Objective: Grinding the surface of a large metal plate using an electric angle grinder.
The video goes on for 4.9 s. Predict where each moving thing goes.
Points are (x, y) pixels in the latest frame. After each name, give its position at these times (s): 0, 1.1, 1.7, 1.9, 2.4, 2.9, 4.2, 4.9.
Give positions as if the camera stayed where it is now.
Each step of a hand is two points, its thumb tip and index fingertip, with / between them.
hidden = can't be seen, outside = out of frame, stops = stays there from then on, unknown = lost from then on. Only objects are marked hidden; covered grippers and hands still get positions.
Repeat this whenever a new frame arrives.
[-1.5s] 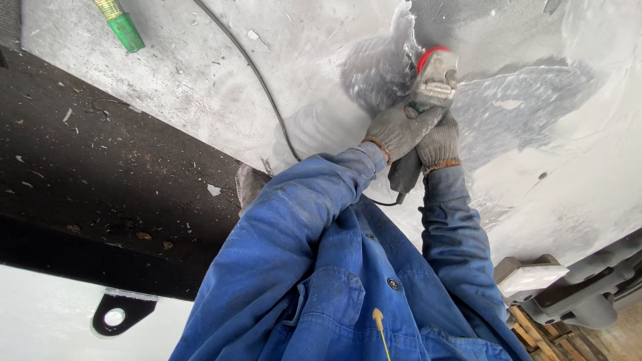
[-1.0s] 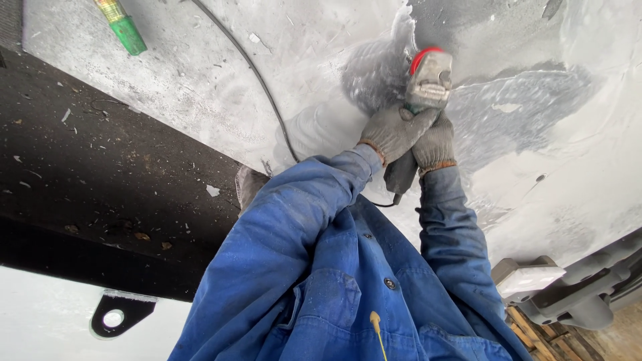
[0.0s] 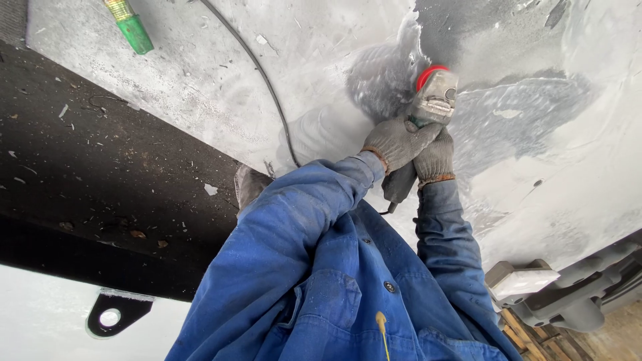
corded angle grinder with red disc: (425, 119) (430, 140) (414, 138) (415, 136) (430, 141) (454, 137) (551, 113) (525, 117)
left hand: (437, 131)/(419, 139) (446, 156)/(424, 155) (434, 151)/(408, 142) (441, 149)/(413, 142) (450, 158)/(427, 140) (478, 151)/(452, 136) (572, 125)/(553, 114) (560, 125)/(524, 116)
right hand: (411, 121)/(416, 129) (415, 142)/(418, 148) (390, 170)/(403, 160) (379, 177)/(394, 174) (401, 180)/(415, 181) (424, 170)/(437, 174) (505, 150)/(514, 147) (483, 150)/(492, 156)

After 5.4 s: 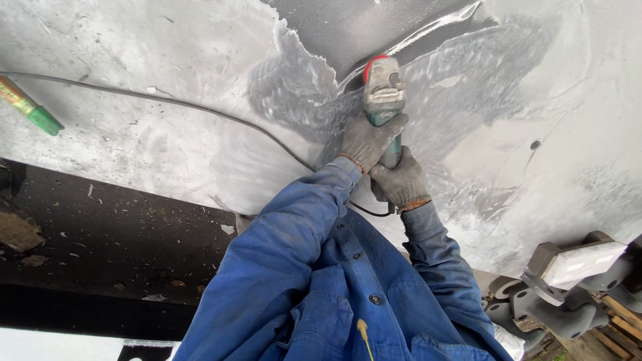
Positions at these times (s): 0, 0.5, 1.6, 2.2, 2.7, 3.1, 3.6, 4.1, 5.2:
corded angle grinder with red disc: (384, 116) (354, 149) (360, 135) (366, 132) (366, 125) (368, 126) (370, 136) (371, 135) (376, 131)
left hand: (412, 123)/(390, 122) (372, 152)/(354, 144) (372, 141)/(356, 132) (377, 138)/(362, 135) (381, 133)/(365, 127) (381, 135)/(366, 126) (383, 143)/(365, 135) (385, 142)/(368, 138) (389, 142)/(375, 127)
right hand: (369, 163)/(388, 159) (341, 191)/(363, 184) (338, 181)/(360, 182) (341, 173)/(362, 174) (342, 171)/(361, 169) (343, 169)/(360, 166) (344, 175)/(357, 170) (345, 175)/(359, 172) (347, 174)/(361, 166)

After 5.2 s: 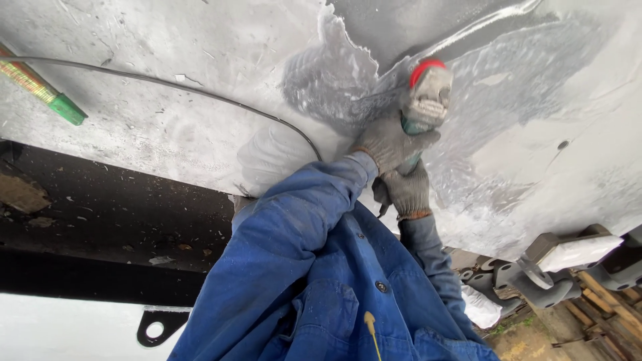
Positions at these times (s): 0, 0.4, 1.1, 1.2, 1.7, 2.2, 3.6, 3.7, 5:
corded angle grinder with red disc: (417, 125) (414, 121) (416, 116) (416, 116) (420, 122) (420, 118) (431, 111) (429, 105) (438, 106)
left hand: (433, 140)/(414, 120) (430, 134)/(407, 109) (435, 129)/(411, 112) (433, 126)/(412, 111) (434, 137)/(417, 116) (435, 128)/(409, 106) (444, 125)/(417, 110) (444, 120)/(416, 103) (452, 120)/(425, 102)
right hand: (382, 169)/(395, 160) (377, 162)/(391, 155) (378, 157)/(388, 149) (379, 159)/(391, 150) (379, 161)/(392, 151) (381, 158)/(393, 149) (390, 152)/(398, 139) (390, 149)/(398, 137) (394, 138)/(404, 140)

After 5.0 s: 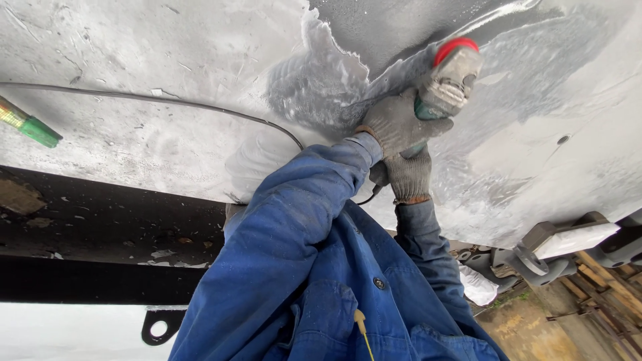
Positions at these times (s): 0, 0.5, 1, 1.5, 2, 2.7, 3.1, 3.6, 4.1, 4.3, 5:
corded angle grinder with red disc: (431, 109) (431, 101) (434, 100) (432, 90) (436, 96) (448, 103) (452, 101) (459, 95) (461, 93) (453, 84) (458, 85)
left hand: (446, 125)/(419, 102) (448, 123)/(423, 94) (452, 120)/(423, 91) (451, 110)/(419, 85) (456, 113)/(426, 91) (464, 118)/(440, 84) (472, 114)/(441, 86) (478, 109)/(447, 89) (481, 108)/(450, 87) (475, 99)/(442, 82) (477, 101)/(444, 83)
right hand: (385, 145)/(395, 145) (384, 146)/(399, 141) (384, 137)/(398, 130) (391, 140)/(402, 136) (394, 138)/(405, 127) (395, 137)/(407, 127) (400, 134)/(409, 125) (408, 131)/(415, 122) (409, 125)/(416, 122) (404, 126)/(418, 120) (408, 125)/(415, 116)

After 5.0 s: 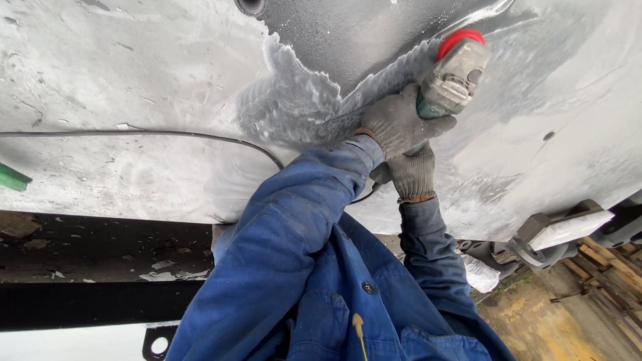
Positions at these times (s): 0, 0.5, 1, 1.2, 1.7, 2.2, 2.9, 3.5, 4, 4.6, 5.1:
corded angle grinder with red disc: (433, 107) (434, 104) (429, 98) (440, 106) (445, 102) (443, 98) (442, 98) (449, 112) (461, 112) (452, 111) (447, 111)
left hand: (452, 126)/(420, 104) (454, 120)/(421, 99) (452, 115)/(420, 95) (456, 124)/(425, 98) (461, 121)/(431, 96) (459, 115)/(428, 93) (461, 109)/(434, 90) (464, 129)/(435, 105) (474, 120)/(456, 110) (452, 148)/(428, 147) (448, 145)/(430, 147)
right hand: (386, 147)/(393, 137) (392, 148)/(399, 143) (381, 145)/(399, 132) (386, 143)/(398, 133) (396, 143)/(403, 138) (398, 149)/(407, 143) (395, 155)/(405, 146) (402, 157)/(415, 146) (453, 86)/(500, 78) (461, 71)/(505, 62) (468, 57)/(518, 58)

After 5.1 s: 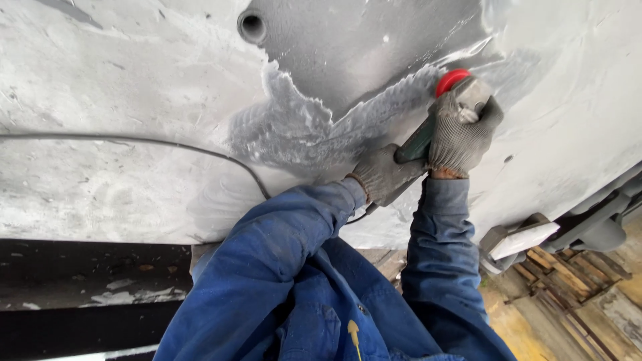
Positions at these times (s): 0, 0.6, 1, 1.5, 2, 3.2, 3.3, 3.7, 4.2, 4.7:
corded angle grinder with red disc: (425, 135) (422, 130) (422, 128) (427, 120) (439, 117) (435, 120) (440, 112) (441, 115) (439, 111) (445, 110)
left hand: (427, 168)/(408, 168) (429, 164)/(407, 163) (429, 163)/(404, 160) (429, 160)/(407, 154) (439, 153)/(416, 152) (440, 152)/(417, 147) (442, 149)/(421, 146) (443, 146)/(421, 144) (444, 146)/(425, 140) (447, 141)/(428, 138)
right hand: (445, 87)/(487, 90) (441, 79)/(486, 79) (440, 77)/(487, 75) (442, 76)/(491, 69) (461, 67)/(501, 74) (454, 70)/(505, 68) (458, 68)/(508, 67) (463, 64)/(509, 58) (458, 61)/(507, 55) (467, 59)/(514, 52)

